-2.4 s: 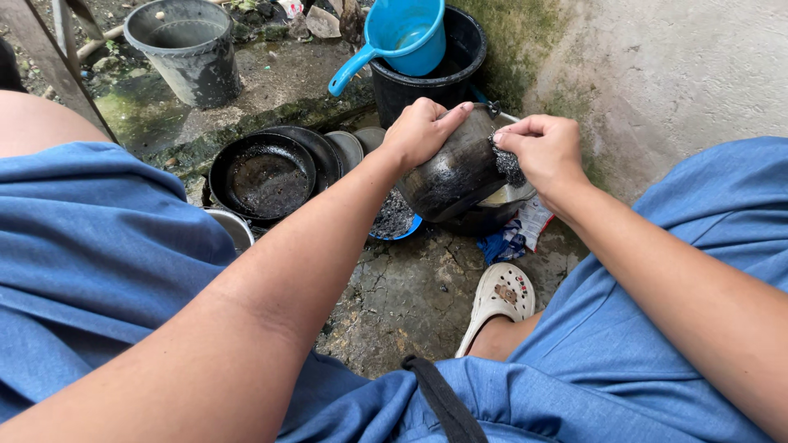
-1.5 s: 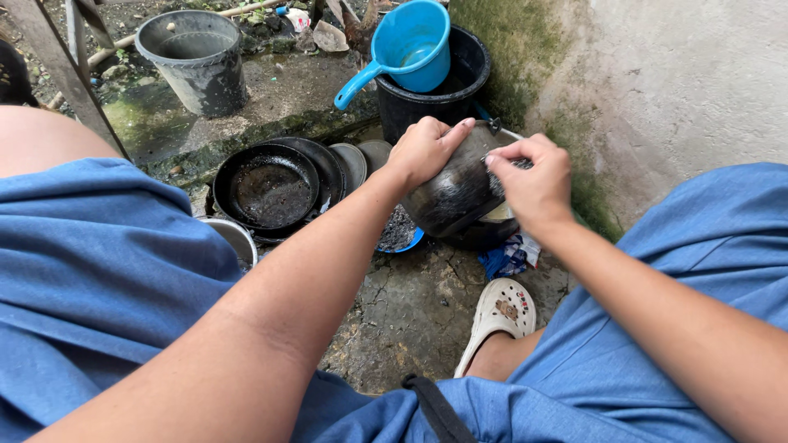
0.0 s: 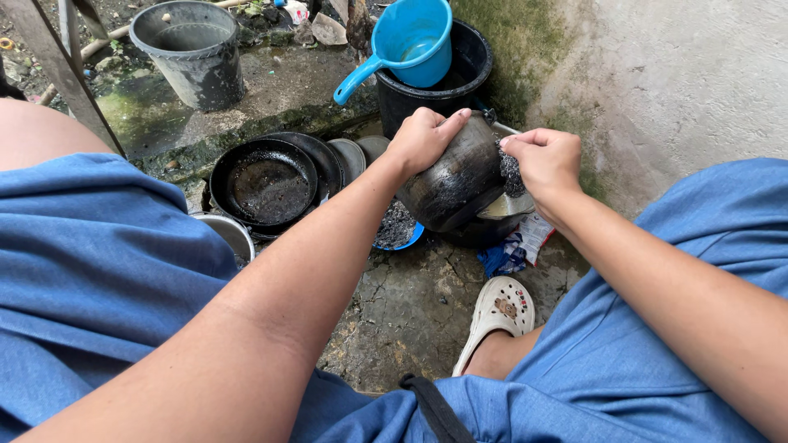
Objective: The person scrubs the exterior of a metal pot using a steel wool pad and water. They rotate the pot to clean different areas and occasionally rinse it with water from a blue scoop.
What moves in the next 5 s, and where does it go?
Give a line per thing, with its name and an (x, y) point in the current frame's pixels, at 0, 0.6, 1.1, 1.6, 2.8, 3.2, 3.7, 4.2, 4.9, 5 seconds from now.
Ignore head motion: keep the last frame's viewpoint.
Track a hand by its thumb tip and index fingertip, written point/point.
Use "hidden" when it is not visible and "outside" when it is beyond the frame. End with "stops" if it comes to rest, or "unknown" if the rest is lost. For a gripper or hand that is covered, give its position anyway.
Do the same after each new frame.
steel wool pad: (512, 170) (507, 162) (505, 164) (518, 150) (520, 154) (510, 165) (511, 158) (514, 165) (518, 170) (511, 160)
left hand: (468, 111)/(450, 140) (494, 101)/(467, 119) (495, 108)/(472, 115) (492, 97)/(464, 102) (477, 106)/(459, 128) stops
right hand: (502, 140)/(503, 141) (492, 155)/(499, 150) (491, 157)/(498, 156) (498, 146)/(503, 142) (505, 156)/(510, 151) (501, 161)/(506, 157) (503, 154)/(507, 150) (512, 151)/(517, 148) (515, 145)/(517, 143) (506, 151)/(510, 149)

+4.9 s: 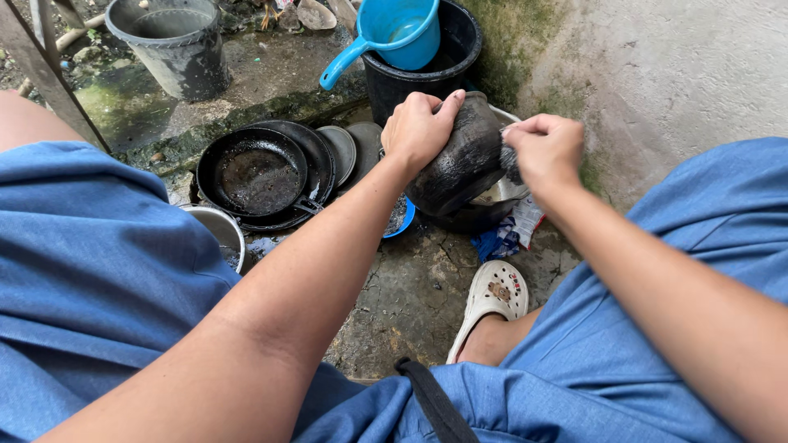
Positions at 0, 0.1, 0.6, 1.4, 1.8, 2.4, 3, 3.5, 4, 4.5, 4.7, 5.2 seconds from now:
soot-blackened small metal pot: (457, 161) (455, 163) (456, 159) (457, 161) (458, 158) (454, 161) (460, 164) (459, 162) (460, 165) (462, 162) (441, 154) (352, 220)
steel wool pad: (510, 158) (503, 148) (501, 144) (503, 149) (506, 151) (499, 151) (517, 162) (507, 152) (504, 151) (523, 158) (525, 176) (441, 281)
left hand: (462, 92)/(448, 117) (461, 92)/(448, 117) (458, 90)/(445, 113) (459, 91)/(446, 114) (459, 92)/(446, 115) (460, 93)/(446, 119) (461, 97)/(447, 125) (465, 96)/(450, 122) (469, 96)/(452, 124) (469, 95)/(452, 120) (422, 88)/(417, 111) (345, 159)/(328, 173)
right hand: (507, 132)/(509, 131) (497, 139)/(501, 136) (492, 138)/(497, 134) (500, 135)/(503, 133) (505, 131)/(507, 132) (500, 134)/(503, 132) (509, 133)/(509, 132) (503, 128)/(507, 126) (497, 130)/(504, 129) (522, 132)/(522, 131) (529, 146)/(515, 145) (432, 235)/(431, 241)

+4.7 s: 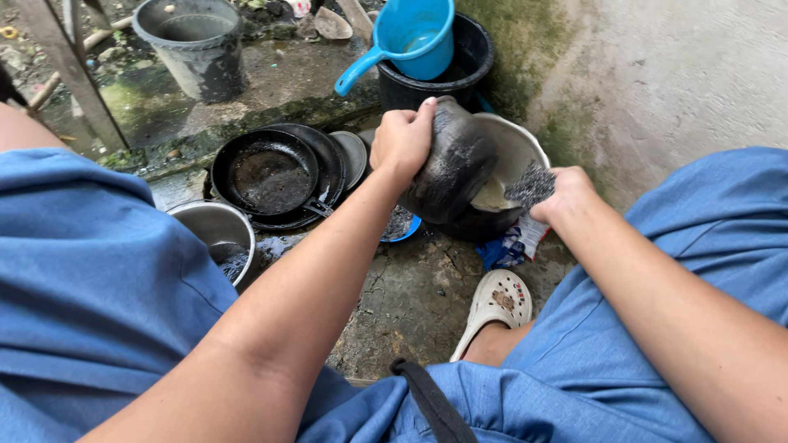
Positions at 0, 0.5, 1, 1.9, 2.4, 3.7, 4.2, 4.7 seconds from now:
soot-blackened small metal pot: (449, 162) (360, 225) (329, 231) (317, 238) (314, 238) (325, 241) (315, 246) (324, 251)
steel wool pad: (531, 187) (447, 290) (390, 305) stops
blue plastic water scoop: (414, 34) (414, 34) (414, 34) (375, 15) (397, 2) (392, 13) (330, 143) (306, 160)
left hand: (434, 98)/(427, 120) (355, 166)/(337, 178) (310, 186)/(311, 205) (308, 188)/(313, 206) (305, 188)/(309, 207) (329, 200)/(328, 212) (330, 207)/(308, 218) (325, 219)/(331, 208)
right hand: (536, 157)/(522, 156) (438, 242)/(436, 248) (374, 134)/(370, 140) (327, 62)/(340, 88) (379, 25)/(375, 34) (463, 37)/(450, 34) (421, 160)/(399, 155) (405, 177)/(383, 168)

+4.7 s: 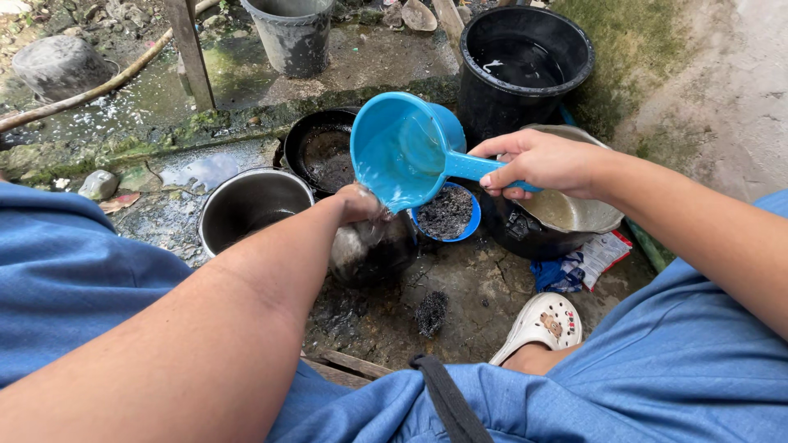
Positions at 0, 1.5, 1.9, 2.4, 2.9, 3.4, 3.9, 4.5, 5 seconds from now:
soot-blackened small metal pot: (374, 244) (366, 249) (364, 256) (362, 267) (375, 251) (402, 178) (439, 124) (439, 147) (448, 147)
steel wool pad: (431, 313) (431, 313) (431, 313) (431, 313) (434, 331) (485, 174) (509, 68) (491, 124) (517, 98)
blue plastic water scoop: (404, 150) (563, 34) (583, 36) (551, 21) stops
left hand: (383, 211)/(390, 200) (388, 194)/(367, 208) (380, 209)/(366, 229) (368, 215)/(371, 225) (395, 202)/(390, 229) (414, 118)/(415, 136) (434, 38)/(428, 63) (450, 71)/(438, 78) (453, 71)/(447, 81)
right hand: (489, 185)/(463, 171) (577, 67)/(573, 57) (612, 46)/(597, 45) (501, 175)/(500, 169) (450, 330)/(445, 334) (485, 167)/(495, 151) (501, 78)/(496, 55) (479, 119)/(486, 107) (487, 103)/(496, 96)

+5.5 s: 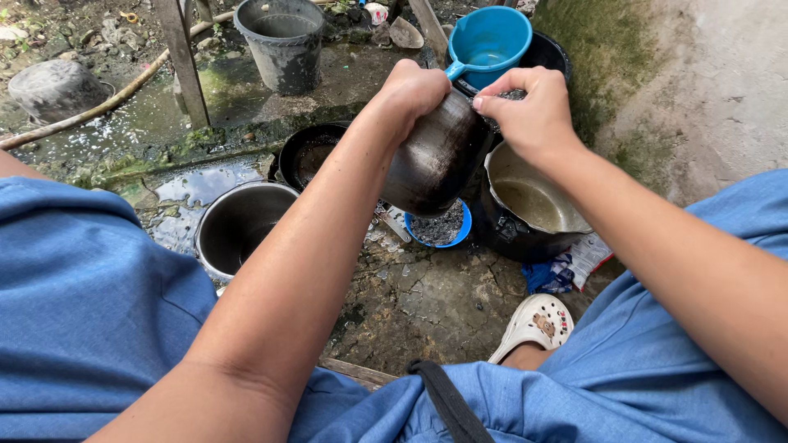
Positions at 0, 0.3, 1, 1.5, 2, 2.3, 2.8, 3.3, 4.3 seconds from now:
soot-blackened small metal pot: (438, 150) (443, 152) (448, 147) (451, 158) (445, 181) (444, 191) (444, 188) (447, 196) (444, 201)
steel wool pad: (505, 103) (512, 108) (521, 100) (522, 100) (504, 140) (511, 151) (511, 158) (517, 157) (504, 169)
left hand: (441, 87)/(434, 91) (454, 86)/(444, 91) (457, 81)/(450, 88) (460, 92)/(453, 102) (458, 113)/(453, 120) (457, 123)/(450, 130) (452, 121)/(446, 127) (451, 132)/(447, 138) (455, 138)/(448, 140)
right hand: (477, 112)/(481, 106) (491, 104)/(493, 102) (486, 105)/(490, 100) (490, 108)/(496, 103) (481, 138)/(490, 132) (486, 149)/(495, 144) (482, 163)/(490, 157) (482, 162)/(491, 158) (481, 174)/(488, 168)

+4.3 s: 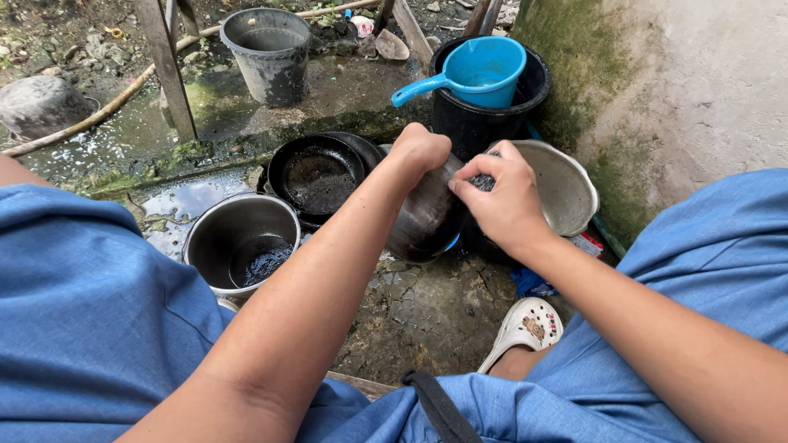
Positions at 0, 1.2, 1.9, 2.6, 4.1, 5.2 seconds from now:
soot-blackened small metal pot: (428, 209) (457, 244) (445, 239) (446, 184) (509, 186) (529, 168)
steel wool pad: (481, 180) (529, 166) (504, 247) (517, 208) (593, 195) (592, 155)
steel pot with dark interior: (241, 244) (241, 244) (241, 244) (239, 224) hidden (348, 142)
left hand: (437, 149)/(430, 150) (479, 195)/(479, 198) (456, 228)/(461, 216) (289, 242)/(286, 236) (503, 155)/(500, 152) (527, 115)/(516, 134)
right hand: (461, 184)/(467, 178) (517, 140)/(519, 142) (483, 239)/(493, 233) (503, 187)/(501, 190) (575, 170)/(566, 174) (572, 145)/(577, 144)

